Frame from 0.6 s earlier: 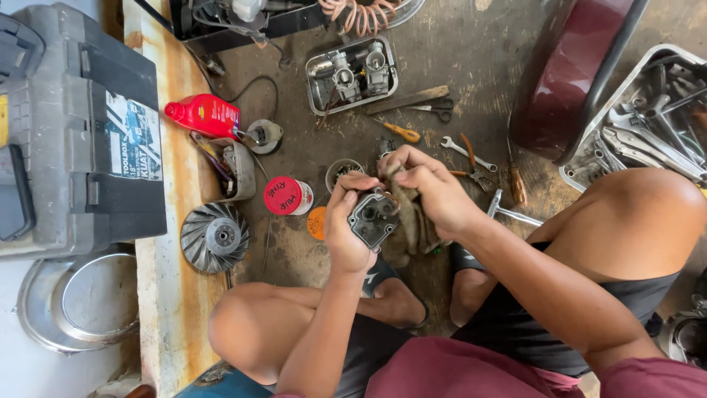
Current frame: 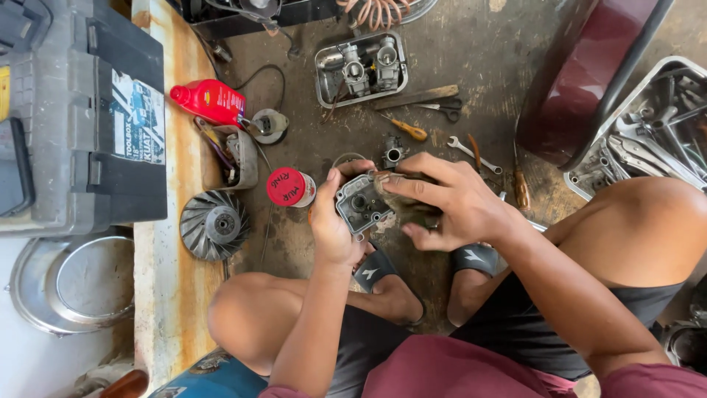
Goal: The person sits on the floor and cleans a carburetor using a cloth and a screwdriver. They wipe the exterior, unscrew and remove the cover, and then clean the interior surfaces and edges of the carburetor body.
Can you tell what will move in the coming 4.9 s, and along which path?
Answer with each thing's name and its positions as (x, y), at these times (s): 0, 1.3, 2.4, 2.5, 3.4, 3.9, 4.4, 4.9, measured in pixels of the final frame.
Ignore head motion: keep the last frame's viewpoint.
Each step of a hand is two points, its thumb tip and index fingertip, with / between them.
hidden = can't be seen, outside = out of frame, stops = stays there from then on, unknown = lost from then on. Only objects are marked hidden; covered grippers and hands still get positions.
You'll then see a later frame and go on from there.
metal carburetor float bowl: (362, 203) (352, 206) (355, 197) (353, 197) (350, 198) (347, 201) (352, 200) (355, 200)
dirty olive-brown cloth: (413, 206) (423, 199) (378, 221) (391, 211) (379, 214) (389, 211) (401, 216) (398, 218)
left hand: (330, 176)/(362, 167) (321, 183)/(343, 170) (323, 184)/(339, 164) (323, 182)/(338, 159) (318, 175)/(340, 159) (316, 178)/(338, 164) stops
right hand: (402, 224)/(383, 186) (432, 179)/(423, 172) (372, 236)/(362, 232) (375, 234)/(365, 230) (397, 213)/(373, 210) (397, 216)/(375, 218) (388, 237)/(367, 238) (388, 236)/(365, 236)

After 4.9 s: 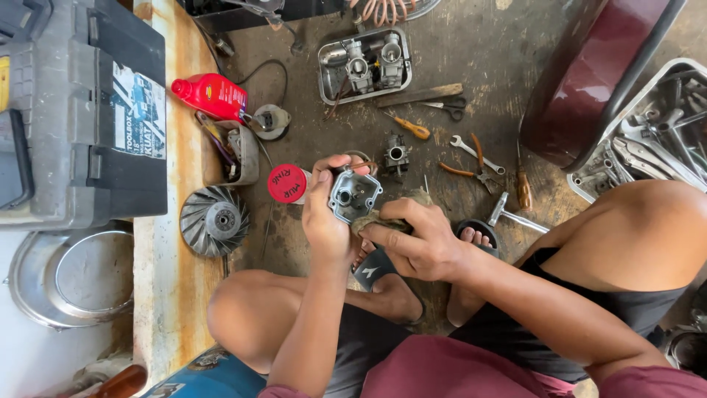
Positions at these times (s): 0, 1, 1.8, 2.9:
metal carburetor float bowl: (355, 197) (340, 196) (345, 200) (359, 191)
left hand: (323, 176)/(343, 163) (303, 180)/(335, 153) (310, 185)/(344, 166) (328, 174)/(351, 163)
right hand: (387, 233)/(364, 233) (403, 214)/(399, 189) (390, 225)/(369, 221) (382, 231)/(366, 222)

